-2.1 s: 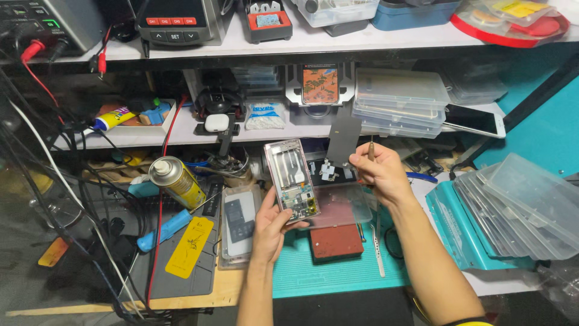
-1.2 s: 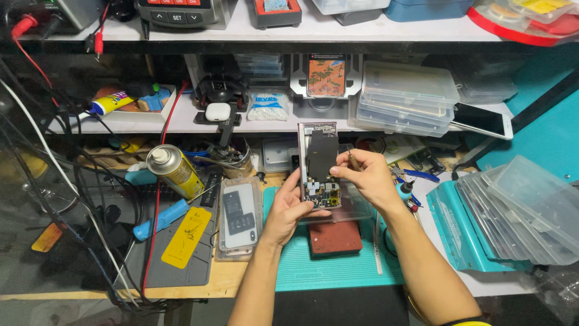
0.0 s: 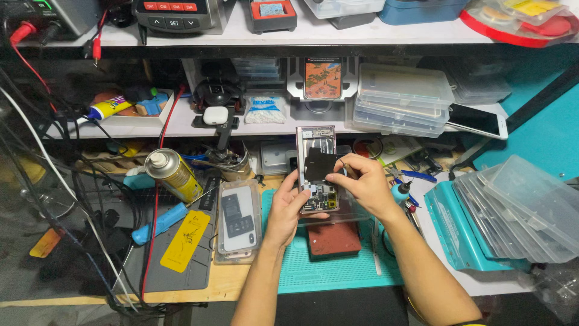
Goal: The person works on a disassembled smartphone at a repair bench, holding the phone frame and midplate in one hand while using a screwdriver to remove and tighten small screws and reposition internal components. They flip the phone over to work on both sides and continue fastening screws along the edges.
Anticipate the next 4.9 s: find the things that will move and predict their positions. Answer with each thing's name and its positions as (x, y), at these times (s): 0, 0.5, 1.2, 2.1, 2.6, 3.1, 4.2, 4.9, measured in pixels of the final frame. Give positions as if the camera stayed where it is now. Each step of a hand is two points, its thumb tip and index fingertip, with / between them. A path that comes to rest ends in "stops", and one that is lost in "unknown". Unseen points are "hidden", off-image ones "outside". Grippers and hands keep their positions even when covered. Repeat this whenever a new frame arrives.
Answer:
open smartphone frame: (318, 170) (314, 169) (316, 170) (297, 158) (297, 171) (293, 172) (275, 172) (282, 172)
phone midplate with black sheet: (318, 172) (315, 167) (316, 168) (296, 157) (294, 174) (290, 173) (274, 173) (279, 173)
small precision screwdriver: (351, 169) (353, 167) (348, 173) (347, 178) (351, 172) (346, 174) (354, 196) (352, 184)
left hand: (308, 190)/(308, 167) (305, 189)/(306, 167) (306, 189)/(308, 171) (303, 180)/(300, 167) (320, 180)/(317, 168) (320, 183)/(315, 171) (296, 181)/(293, 176) (300, 183)/(295, 170)
right hand: (329, 178)/(336, 175) (332, 176)/(339, 158) (331, 182)/(336, 180) (330, 183)/(330, 183) (332, 173)/(334, 165) (325, 176)/(325, 169) (345, 200)/(347, 195) (342, 184)/(342, 176)

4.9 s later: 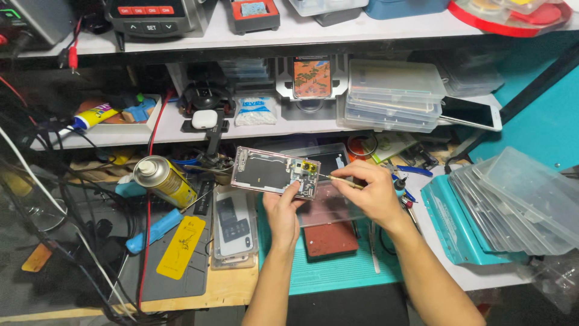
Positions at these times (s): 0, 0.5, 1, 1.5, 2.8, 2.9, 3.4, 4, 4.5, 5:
open smartphone frame: (276, 173) (282, 171) (282, 171) (282, 171) (280, 171) (280, 172) (287, 175) (288, 178) (286, 177) (291, 176)
phone midplate with black sheet: (273, 174) (280, 173) (280, 173) (279, 173) (279, 174) (279, 174) (290, 178) (291, 181) (288, 182) (294, 181)
small precision screwdriver: (347, 182) (346, 186) (344, 188) (342, 189) (343, 188) (343, 188) (340, 190) (341, 190) (340, 193) (337, 189)
left hand: (295, 183)/(289, 170) (303, 182)/(298, 169) (303, 183)/(300, 171) (302, 182)/(300, 172) (302, 183)/(301, 177) (302, 184)/(301, 179) (307, 185)/(308, 184) (307, 188)/(309, 187) (307, 188)/(309, 189) (309, 185)/(311, 185)
right hand: (337, 183)/(336, 174) (334, 189)/(332, 181) stops

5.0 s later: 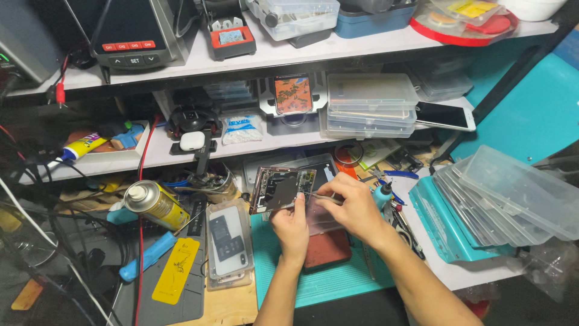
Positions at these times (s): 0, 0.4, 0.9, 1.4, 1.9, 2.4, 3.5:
open smartphone frame: (282, 189) (283, 186) (279, 187) (271, 189) (275, 188) (247, 185) (271, 181)
phone midplate with black sheet: (286, 194) (287, 190) (284, 191) (277, 193) (282, 191) (248, 187) (268, 183)
small precision screwdriver: (327, 198) (328, 196) (324, 196) (317, 197) (319, 197) (342, 198) (337, 192)
left hand: (301, 196)/(303, 196) (301, 192)/(302, 192) (297, 192)/(299, 191) (289, 192)/(292, 192) (291, 192)/(292, 191) (271, 188)/(271, 190) (284, 198)/(290, 185)
right hand: (321, 200)/(322, 192) (318, 197)/(323, 188) (318, 191)/(317, 191) (306, 200)/(308, 187) (308, 197)/(309, 189) (336, 203)/(334, 195) (326, 198)/(322, 187)

